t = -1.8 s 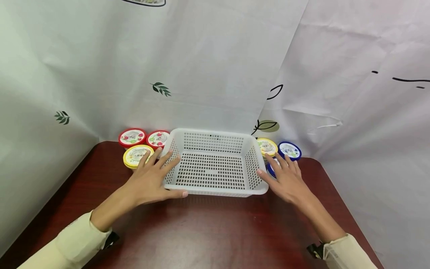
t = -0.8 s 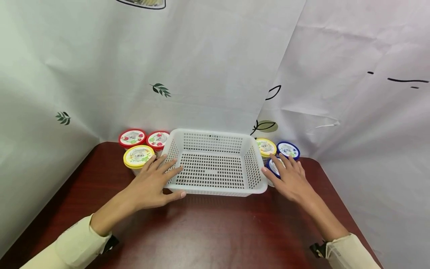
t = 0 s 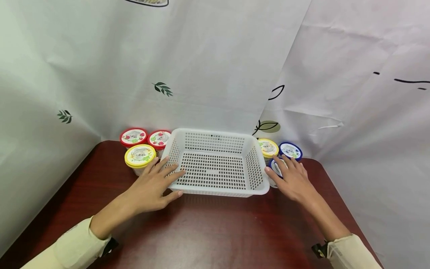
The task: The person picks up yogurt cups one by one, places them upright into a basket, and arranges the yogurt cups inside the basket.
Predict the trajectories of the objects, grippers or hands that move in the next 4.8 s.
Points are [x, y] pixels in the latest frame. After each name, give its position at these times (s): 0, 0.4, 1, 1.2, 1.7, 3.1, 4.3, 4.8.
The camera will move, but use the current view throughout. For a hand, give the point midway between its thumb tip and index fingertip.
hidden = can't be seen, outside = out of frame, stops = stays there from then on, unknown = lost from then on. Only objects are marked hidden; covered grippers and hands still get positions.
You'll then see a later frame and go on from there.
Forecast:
yogurt cup with blue-rimmed lid: [277, 170] [277, 170] [277, 170] [277, 170] [277, 170] [277, 170] [277, 170] [283, 178]
left hand: [178, 185] [180, 185] [183, 187] [184, 188] [186, 189] [185, 191] [180, 191] [181, 191]
right hand: [269, 164] [270, 164] [272, 166] [272, 166] [271, 167] [271, 167] [272, 172] [274, 176]

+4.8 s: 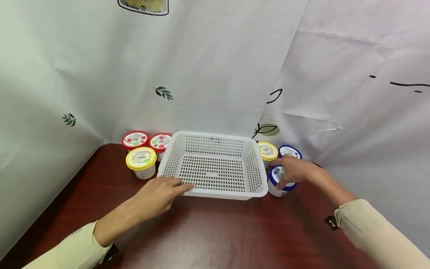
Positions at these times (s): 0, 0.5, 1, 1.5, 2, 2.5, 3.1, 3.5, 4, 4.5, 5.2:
yogurt cup with blue-rimmed lid: [280, 179] [281, 175] [282, 177] [286, 177] [289, 176] [288, 171] [280, 165] [275, 162] [267, 161] [259, 163] [252, 163]
right hand: [273, 179] [273, 179] [276, 179] [281, 179] [284, 178] [284, 172] [275, 165] [270, 163] [261, 162] [252, 163] [244, 164]

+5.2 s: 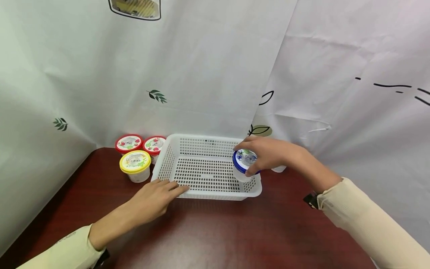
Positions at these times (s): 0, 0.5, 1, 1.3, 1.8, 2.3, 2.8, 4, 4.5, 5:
yogurt cup with blue-rimmed lid: [245, 164] [241, 169] [237, 173] [235, 175] [234, 177] [234, 178] stops
right hand: [238, 164] [232, 170] [228, 175] [226, 176] [224, 177] [224, 179] stops

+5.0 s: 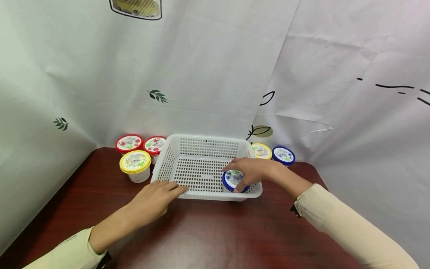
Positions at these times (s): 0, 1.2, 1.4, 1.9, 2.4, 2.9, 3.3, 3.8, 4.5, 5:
right hand: [226, 182] [232, 179] [234, 177] [239, 175] [244, 174] [249, 175] [251, 175] [256, 175] [263, 174] [265, 175]

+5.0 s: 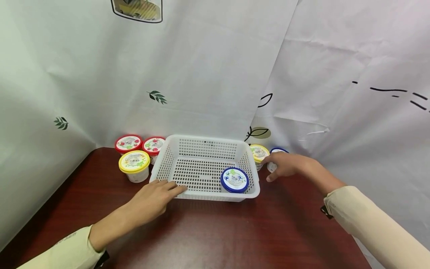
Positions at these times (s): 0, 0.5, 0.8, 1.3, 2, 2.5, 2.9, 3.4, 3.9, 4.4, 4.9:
right hand: [263, 176] [266, 174] [268, 171] [271, 170] [274, 168] [273, 166] [271, 164] [272, 162] [272, 161] [274, 160] [275, 158]

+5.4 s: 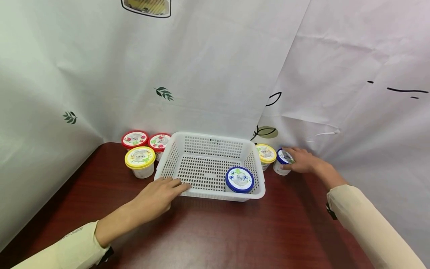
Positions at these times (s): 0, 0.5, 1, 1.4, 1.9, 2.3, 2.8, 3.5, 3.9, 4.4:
yogurt cup with blue-rimmed lid: [284, 161] [284, 162] [286, 165] [287, 165] [287, 166] [287, 168] [289, 169] [291, 169] [290, 167] [289, 165]

